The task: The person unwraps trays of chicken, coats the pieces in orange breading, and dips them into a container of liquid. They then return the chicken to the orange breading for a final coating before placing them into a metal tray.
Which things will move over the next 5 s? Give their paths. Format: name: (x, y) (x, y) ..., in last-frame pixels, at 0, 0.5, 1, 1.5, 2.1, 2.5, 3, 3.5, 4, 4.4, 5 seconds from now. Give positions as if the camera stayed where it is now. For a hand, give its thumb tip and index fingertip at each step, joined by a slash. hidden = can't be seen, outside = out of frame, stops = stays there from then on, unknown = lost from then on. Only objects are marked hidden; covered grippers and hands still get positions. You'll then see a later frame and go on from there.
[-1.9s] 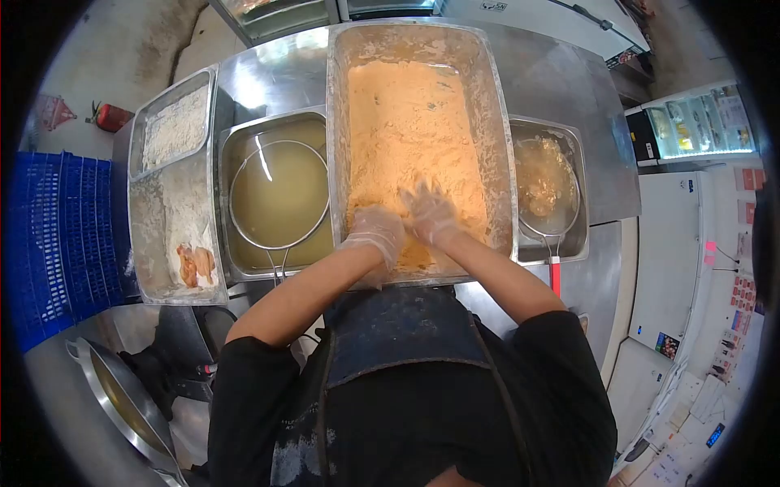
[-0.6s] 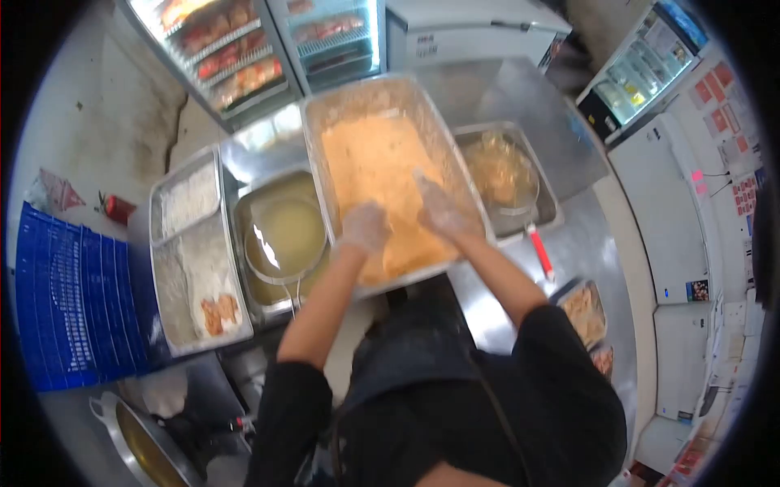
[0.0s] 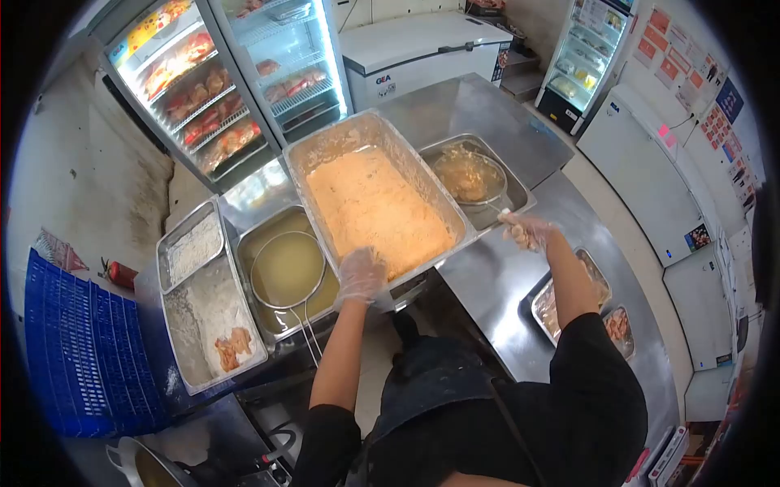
red-handled wire strainer: (473, 180) (480, 167) (494, 170) (484, 159) (453, 154) (478, 184) (460, 176) stops
batch of chicken pieces: (467, 178) (475, 166) (488, 170) (471, 159) (388, 235) (388, 235) (388, 235) (388, 235) (385, 241) (383, 226) (398, 250)
left hand: (382, 258)/(371, 259) (380, 256)/(372, 257) (379, 256)/(371, 258) (378, 251)/(369, 258) (378, 248)/(370, 254) (365, 230)/(364, 231) (353, 192)/(339, 182) (355, 219)/(353, 223) (371, 249)/(362, 251) (363, 219)/(367, 230) (377, 248)/(374, 252)
right hand: (505, 214)/(505, 232) (500, 227)/(498, 227) (502, 239)/(506, 241) (500, 245)/(507, 248) (481, 232)/(491, 233) (509, 218)/(507, 244) (380, 238)/(389, 228) (372, 200)/(375, 188) (391, 232)/(392, 230) (382, 208)/(383, 221) (389, 227)/(391, 236)

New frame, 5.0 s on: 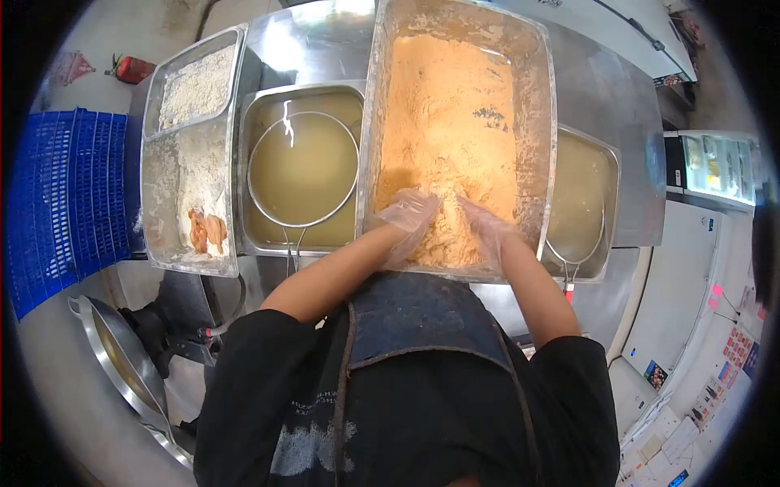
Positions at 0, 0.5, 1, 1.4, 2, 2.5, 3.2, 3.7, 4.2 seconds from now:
batch of chicken pieces: (448, 229) (459, 170) (444, 195) (445, 227) (466, 185) (451, 230) hidden hidden hidden
left hand: (428, 209)/(421, 206) (435, 176)/(429, 169) (419, 201)/(415, 189) (439, 188)/(427, 197) (431, 188)/(420, 179) (441, 204)/(433, 204) (434, 165)/(432, 156) (435, 216)/(428, 207) (443, 206)/(432, 202)
right hand: (459, 198)/(453, 199) (479, 171)/(485, 155) (445, 212)/(461, 188) (445, 215)/(441, 205) (479, 200)/(485, 180) (450, 219)/(446, 219) (463, 175)/(462, 157) (464, 232)/(468, 219) (507, 185)/(511, 173)

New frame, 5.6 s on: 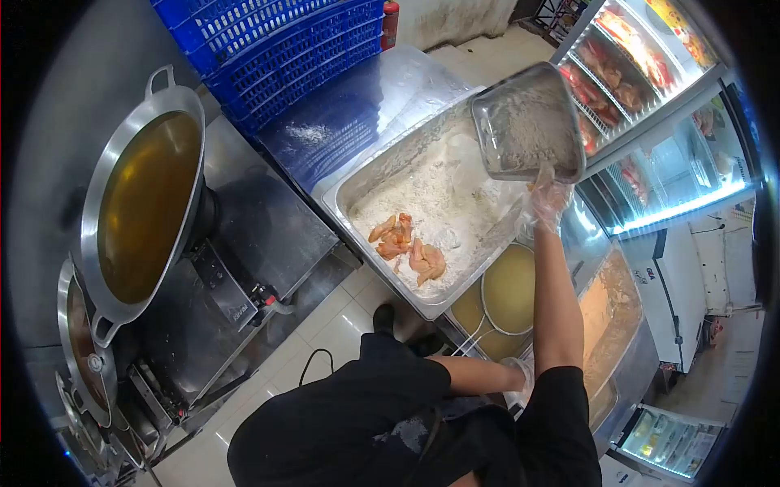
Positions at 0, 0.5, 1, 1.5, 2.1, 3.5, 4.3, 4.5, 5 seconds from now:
small rectangular metal tray: (526, 124) (521, 122) (498, 118) (524, 110) (611, 318) (607, 300) stops
left hand: (553, 386)/(554, 377) (559, 386)/(562, 376) (555, 390)/(560, 380) (549, 389)/(556, 378) (535, 373)/(544, 354) (540, 354)/(535, 350) (525, 356)/(522, 351) (541, 349)/(537, 344) (542, 350)/(538, 344)
right hand: (536, 164)/(546, 160) (547, 166)/(559, 159) (528, 165)/(545, 152) (545, 167)/(552, 155) (613, 348)/(612, 348) (548, 372)/(552, 360) (527, 366)/(529, 362) (542, 374)/(540, 374) (562, 372)/(564, 365)

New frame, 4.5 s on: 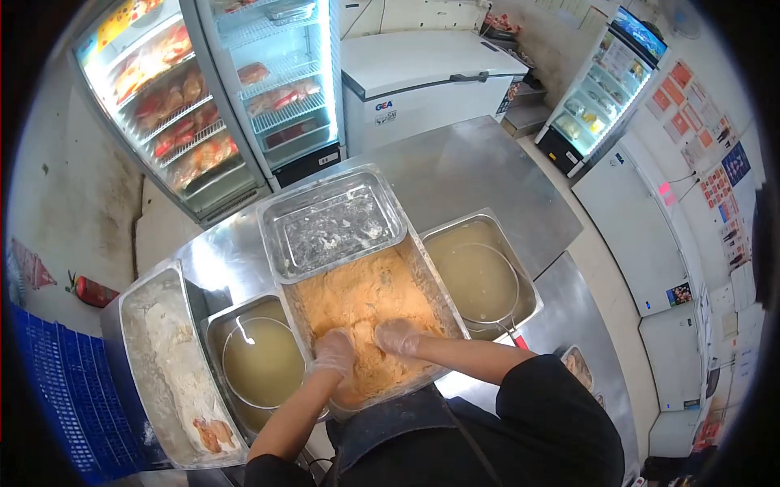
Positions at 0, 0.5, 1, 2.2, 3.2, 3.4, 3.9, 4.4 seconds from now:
batch of chicken pieces: (364, 338) hidden hidden (335, 238) stops
left hand: (344, 342)/(341, 342) (346, 342)/(342, 340) (339, 332)/(338, 332) (358, 348)/(355, 345) (351, 334)/(349, 332) (360, 351)/(357, 348) (347, 339)/(346, 332) (367, 355)/(363, 350)
right hand: (383, 341)/(385, 339) (388, 318)/(383, 311) (384, 302)/(384, 296) (371, 292)/(374, 269) (369, 322)/(362, 301) (370, 346)/(364, 329) (382, 323)/(379, 308) (375, 351)/(374, 345)

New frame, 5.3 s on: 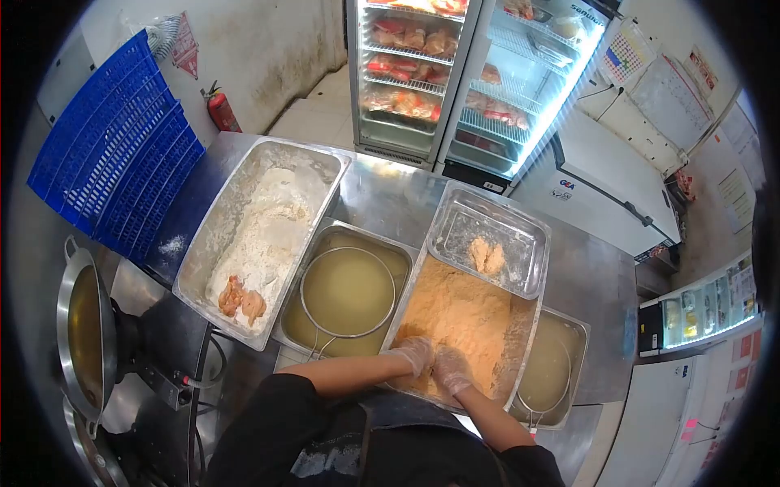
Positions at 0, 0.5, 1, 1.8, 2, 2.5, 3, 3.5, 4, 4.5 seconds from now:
left hand: (422, 356)/(421, 352) (427, 344)/(424, 342) (427, 331)/(428, 330) (438, 326)/(436, 324) (423, 346)/(421, 343) (421, 367)/(416, 361) (412, 364)/(414, 355) (411, 352)/(414, 343) (434, 325)/(435, 317) (420, 364)/(418, 358)
right hand: (431, 362)/(437, 359) (455, 342)/(452, 329) (471, 336)/(475, 329) (487, 321)/(491, 313) (505, 300)/(505, 291) (443, 362)/(449, 345) (479, 333)/(483, 320) (451, 366)/(464, 345) (468, 339)/(476, 329) (432, 372)/(438, 361)

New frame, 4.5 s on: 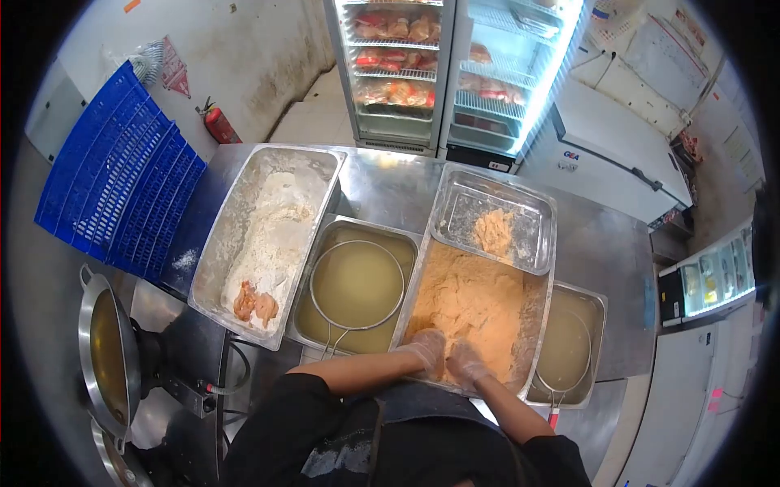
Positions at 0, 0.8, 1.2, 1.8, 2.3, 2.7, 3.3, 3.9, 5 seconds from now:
left hand: (436, 351)/(434, 345) (431, 322)/(428, 322) (445, 311)/(444, 309) (452, 311)/(449, 304) (446, 343)/(443, 335) (446, 326)/(440, 322) (448, 337)/(447, 330) (450, 360)/(450, 352) (439, 322)/(437, 317)
right hand: (448, 357)/(455, 346) (482, 333)/(490, 321) (510, 284)/(515, 279) (502, 289)/(502, 284) (447, 365)/(455, 363) (482, 342)/(497, 333) (469, 332)/(477, 321) (458, 366)/(465, 356) unknown

